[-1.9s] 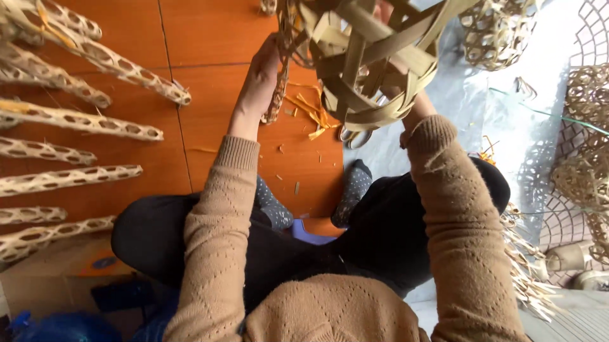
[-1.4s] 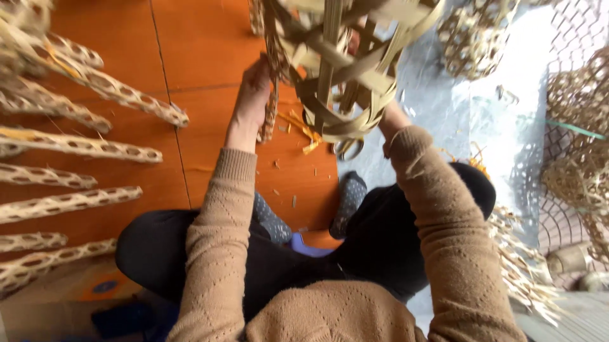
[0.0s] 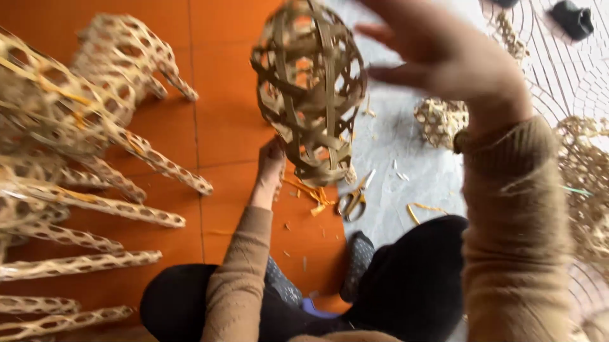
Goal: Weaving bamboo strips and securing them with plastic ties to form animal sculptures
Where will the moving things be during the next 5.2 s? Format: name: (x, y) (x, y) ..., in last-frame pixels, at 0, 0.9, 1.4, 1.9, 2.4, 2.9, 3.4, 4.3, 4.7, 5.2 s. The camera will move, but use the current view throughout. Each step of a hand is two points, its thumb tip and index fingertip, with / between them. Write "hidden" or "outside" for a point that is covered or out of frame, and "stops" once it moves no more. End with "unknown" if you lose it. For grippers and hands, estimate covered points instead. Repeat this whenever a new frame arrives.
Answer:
woven bamboo horse: (309, 95) (337, 137) (345, 126) (333, 119) (232, 105) (252, 98) (292, 131) (300, 137) (313, 138) (298, 156)
orange plastic tie: (310, 193) (310, 193) (310, 193) (310, 193) (305, 188) (350, 154) (366, 142) (370, 168) (363, 189) (354, 217)
left hand: (278, 140)/(281, 154) (285, 132)/(294, 146) (291, 132)/(306, 141) (301, 143)/(306, 139) (267, 133)/(269, 131) (287, 132)/(285, 125) (314, 152)/(313, 152) (324, 151)/(319, 150) (321, 160)/(315, 155) (303, 172)/(305, 168)
right hand: (367, 76)/outside (380, 152)/(361, 145) (379, 120)/(355, 114) (362, 116)/(367, 92) (297, 197)/(295, 194) (353, 139)/(351, 139) (370, 143)/(370, 139) (332, 164)/(329, 162) (326, 163)/(322, 169) (323, 168)/(321, 178)

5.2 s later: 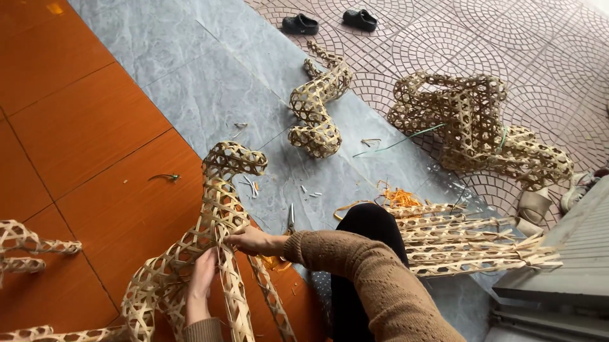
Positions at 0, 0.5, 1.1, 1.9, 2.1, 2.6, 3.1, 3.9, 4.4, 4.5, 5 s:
woven bamboo horse: (198, 242) (198, 253) (199, 258) (201, 266) (205, 265) (193, 273) (193, 272) (198, 265) (195, 256) (198, 257) (202, 259)
orange plastic tie: (276, 263) hidden hidden (247, 238) (235, 236) (220, 243) (223, 243) (225, 236) (233, 233) (234, 234) (240, 232)
left hand: (215, 252)/(218, 246) (221, 259)/(222, 266) (229, 242)/(236, 244) (244, 237)/(242, 233) (244, 236)/(242, 236) (232, 258)/(227, 245) (238, 250)/(233, 244) (227, 247)/(231, 248) (226, 244)/(230, 247) (228, 243)/(232, 247) (236, 244)/(241, 247)
right hand: (225, 239)/(229, 249) (227, 248)/(238, 250) (237, 245)/(238, 247) (232, 235)/(230, 224) (242, 240)/(237, 241) (238, 243)/(234, 236) (260, 207)/(261, 208) (246, 236)/(237, 238) (250, 236)/(251, 240) (250, 236)/(253, 238) (234, 246)/(236, 248)

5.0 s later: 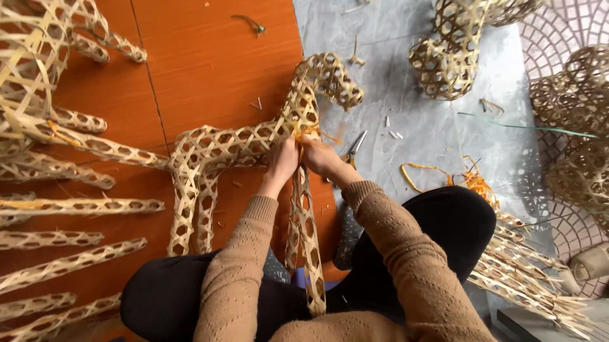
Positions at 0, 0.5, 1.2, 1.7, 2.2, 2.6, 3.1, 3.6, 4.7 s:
orange plastic tie: (305, 134) (303, 130) (304, 127) (314, 132) (302, 130) (311, 141) (313, 143) (307, 141) (315, 161)
left hand: (297, 145)/(299, 149) (295, 134)/(300, 141) (299, 139)/(301, 132) (312, 150)/(309, 137) (305, 150)/(304, 150) (306, 153)/(313, 151) (305, 156)/(311, 153) (302, 144)/(306, 142) (302, 150)/(302, 148)
right hand: (297, 146)/(296, 148) (315, 130)/(313, 133) (318, 127)/(313, 130) (368, 88)/(372, 73) (306, 136)/(293, 127) (314, 143)/(309, 134) (328, 139)/(314, 122) (305, 148)/(306, 140) (302, 144)/(301, 146)

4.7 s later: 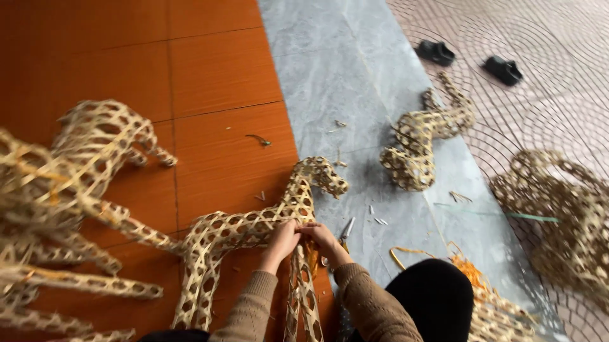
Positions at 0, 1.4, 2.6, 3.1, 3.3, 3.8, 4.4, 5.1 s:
yellow-handled scissors: (343, 239) (343, 239) (334, 224) (328, 235) (323, 235) (335, 232) (366, 246) (366, 246)
orange plastic tie: (309, 242) (291, 206) (296, 205) (305, 211) (310, 214) (309, 211) (319, 205) (337, 215)
left hand: (298, 233)/(298, 232) (300, 224)/(299, 227) (300, 220)/(297, 219) (297, 223)/(299, 219) (301, 227)/(305, 222) (301, 218)/(305, 213) (315, 218)/(315, 214) (326, 230)/(328, 218)
right hand: (297, 227)/(297, 229) (323, 269)/(326, 261) (330, 241)/(335, 231) (329, 250)/(338, 236) (318, 253)/(328, 237) (324, 240)/(337, 237) (334, 206)/(330, 205) (363, 183)/(360, 194)

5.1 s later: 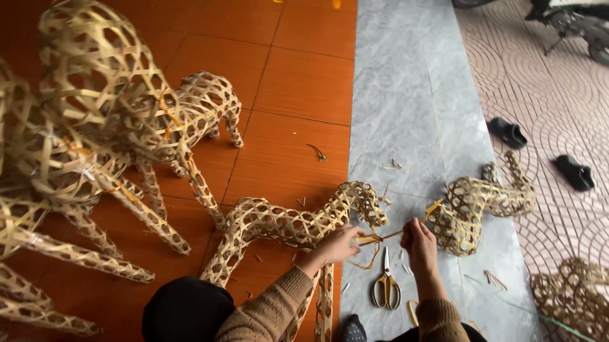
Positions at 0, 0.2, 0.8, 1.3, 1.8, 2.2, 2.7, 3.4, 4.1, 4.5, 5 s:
orange plastic tie: (376, 239) (376, 231) (390, 247) (388, 254) (385, 248) (360, 230) (347, 209) (354, 209) (393, 258) (391, 260) (457, 258)
left hand: (361, 250)/(366, 239) (369, 243)/(370, 234) (383, 259)/(376, 268) (382, 261)/(378, 271) (375, 257)/(375, 262) (359, 222)/(366, 232) (341, 204)/(345, 209) (344, 211)/(349, 211) (396, 273)/(391, 282) (394, 275)/(391, 284) (335, 228)/(327, 212)
right hand: (411, 219)/(405, 229) (382, 229)/(374, 243) (402, 220)/(406, 239) (406, 217)/(410, 236) (418, 216)/(407, 227) (366, 233)/(359, 224) (384, 230)/(381, 227) (426, 217)/(418, 221) (461, 225)/(459, 238) (472, 220)/(465, 234) (495, 231)/(501, 225)

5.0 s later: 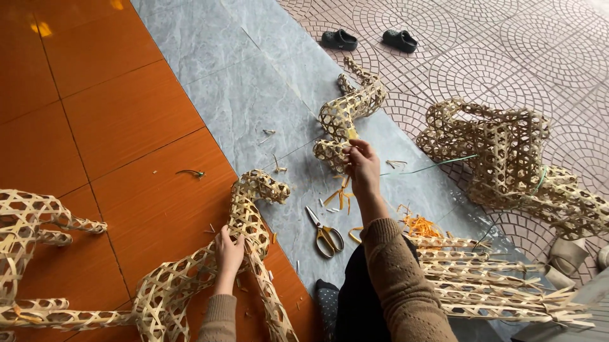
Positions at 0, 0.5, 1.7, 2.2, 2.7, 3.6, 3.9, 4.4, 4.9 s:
woven bamboo horse: (209, 261) (206, 259) (163, 217) (166, 214) (180, 200) (184, 203) (185, 200) stops
orange plastic tie: (343, 190) (323, 193) (255, 256) (257, 261) (256, 262) (260, 257) (259, 255) (258, 252) (257, 250)
left hand: (246, 236)/(230, 228) (245, 234)/(226, 217) (205, 224)/(165, 216) (192, 218)/(182, 213) (125, 229)/(127, 224) outside outside unknown
right hand: (352, 148)/(353, 140) (330, 149)/(329, 146) (226, 238)/(238, 231) (221, 241)/(237, 239) (223, 241)/(234, 241) (228, 236)/(238, 239) (230, 230)/(239, 232) (230, 228)/(244, 228) (229, 229)/(237, 230)

